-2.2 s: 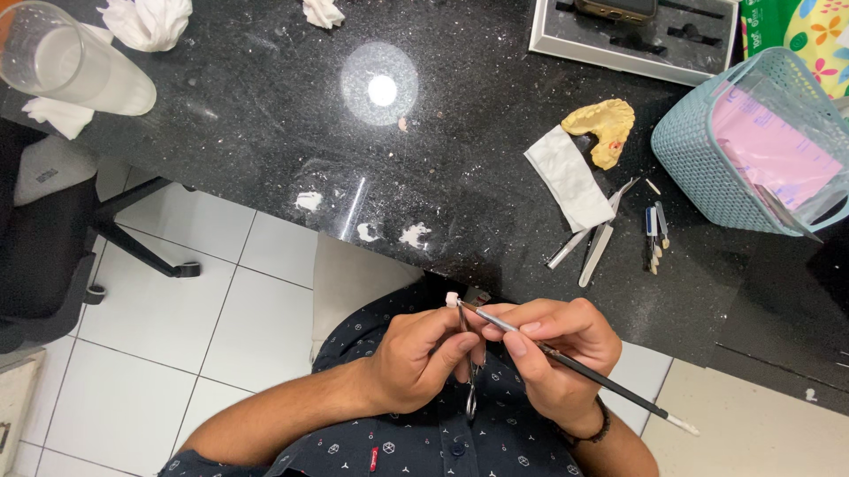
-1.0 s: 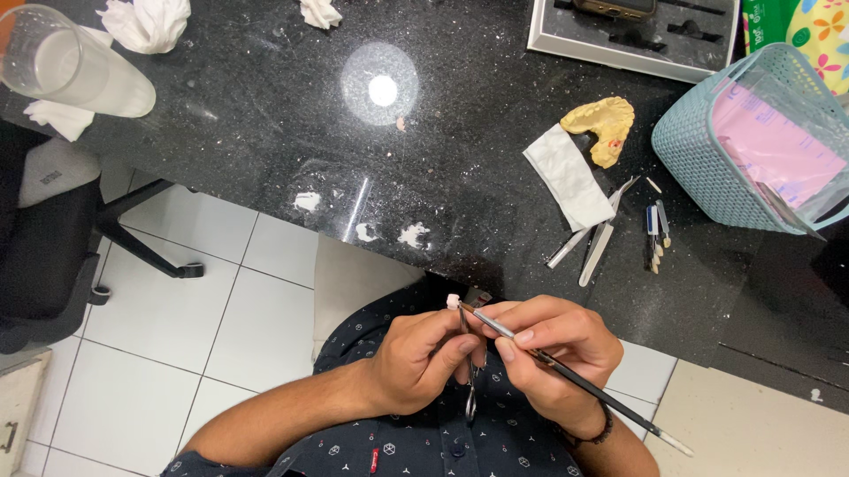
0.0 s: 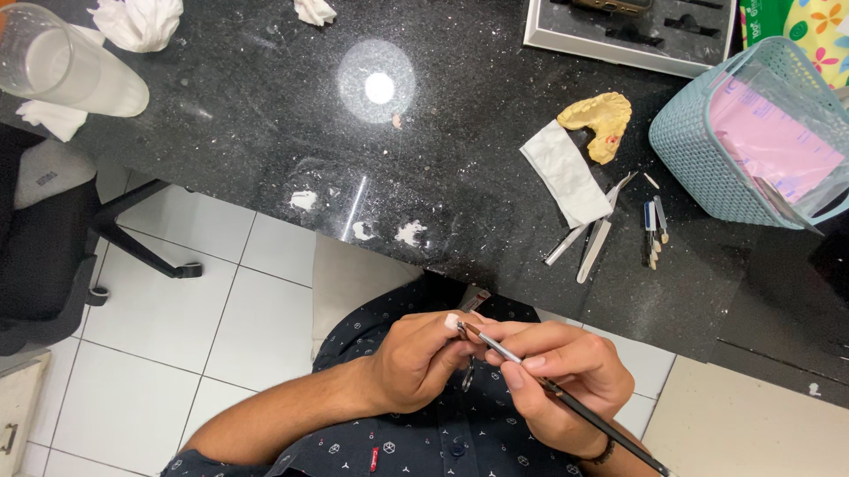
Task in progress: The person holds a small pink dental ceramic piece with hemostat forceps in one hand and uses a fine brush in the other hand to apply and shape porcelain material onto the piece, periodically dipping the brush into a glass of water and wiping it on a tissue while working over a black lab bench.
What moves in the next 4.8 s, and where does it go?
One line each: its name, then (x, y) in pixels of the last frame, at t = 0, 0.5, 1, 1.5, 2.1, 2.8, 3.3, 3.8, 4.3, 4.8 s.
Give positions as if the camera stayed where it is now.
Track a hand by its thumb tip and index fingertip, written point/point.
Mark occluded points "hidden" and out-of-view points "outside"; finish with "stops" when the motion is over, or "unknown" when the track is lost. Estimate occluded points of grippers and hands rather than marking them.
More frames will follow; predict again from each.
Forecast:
steel hemostat forceps with pink ceramic piece: (468, 352) (470, 352) (470, 356) (467, 335) (469, 332) (469, 332) (468, 333) (467, 334) (477, 363) (476, 364)
fine black-handled brush: (566, 400) (562, 401) (559, 404) (563, 422) (565, 425) (566, 424) (564, 425) (563, 424) (585, 383) (587, 382)
left hand: (469, 339)/(481, 332) (470, 337)/(482, 327) (468, 337)/(481, 326) (473, 344)/(474, 335) (471, 344)/(475, 339) (470, 343)/(475, 341) (471, 341)/(475, 339) (471, 344)/(474, 341) (478, 337)/(485, 342) (480, 339)/(503, 324)
right hand: (512, 365)/(534, 358) (502, 363)/(524, 356) (502, 364)/(524, 357) (516, 389)/(541, 384) (520, 394)/(543, 390) (517, 392)/(539, 385) (516, 393)/(536, 387) (516, 394)/(535, 387) (538, 340)/(560, 339) (536, 342)/(556, 334)

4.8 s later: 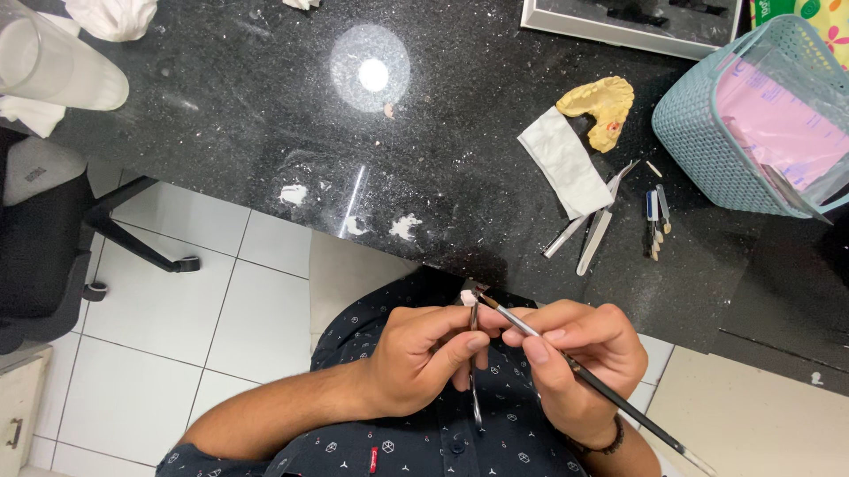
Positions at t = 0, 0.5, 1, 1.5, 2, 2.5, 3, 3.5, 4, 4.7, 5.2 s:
steel hemostat forceps with pink ceramic piece: (474, 360) (453, 362) (459, 374) (450, 335) (454, 334) (445, 325) (396, 288) (396, 278) (381, 306) (393, 275) (431, 266)
fine black-handled brush: (589, 379) (584, 393) (598, 402) (601, 432) (589, 449) (603, 450) (652, 402) (632, 404) (647, 391) (527, 286) (517, 334)
left hand: (478, 335)/(502, 319) (470, 339)/(484, 311) (475, 357)/(494, 328) (470, 358)/(479, 332) (473, 359)/(479, 332) (471, 358)/(478, 329) (438, 320)/(478, 301) (419, 343)/(464, 311) (430, 328)/(469, 321) (387, 265)/(424, 254) (406, 259)/(443, 255)
right hand: (536, 338)/(556, 330) (535, 354)/(562, 348) (544, 363)/(571, 358) (549, 397)/(581, 390) (537, 411)/(570, 413) (554, 414)/(593, 413) (602, 361)/(623, 365) (555, 372)/(577, 363) (579, 355)/(599, 352) (455, 271)/(454, 231) (460, 293)/(471, 278)

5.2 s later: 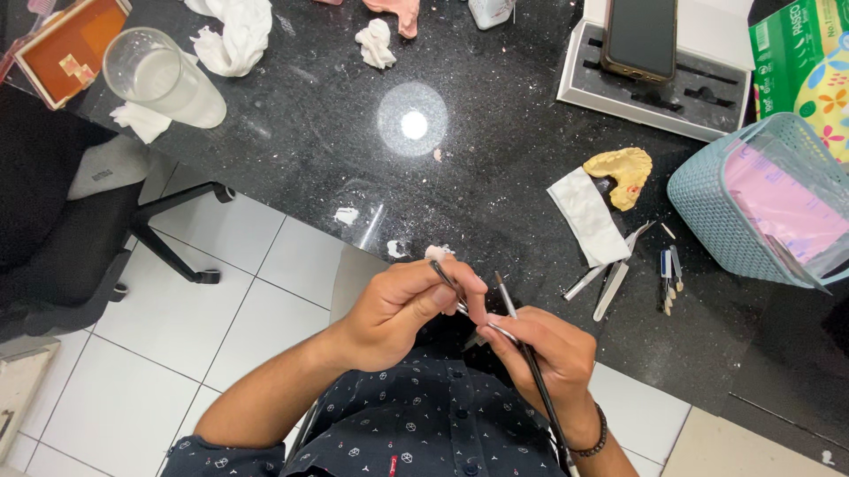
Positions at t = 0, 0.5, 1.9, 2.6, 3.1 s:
steel hemostat forceps with pink ceramic piece: (464, 299) (489, 307) (329, 200) (328, 207) (343, 200)
fine black-handled brush: (536, 374) (578, 402) (545, 122) (540, 122) (594, 124)
left hand: (446, 290)/(478, 290) (451, 291)/(484, 286) (326, 199)/(357, 189) (331, 209)/(357, 203) (352, 211)/(374, 197)
right hand: (485, 329)/(497, 317) (541, 345)/(555, 336) (468, 122)/(465, 127) (461, 121)/(458, 129) (517, 132)/(506, 136)

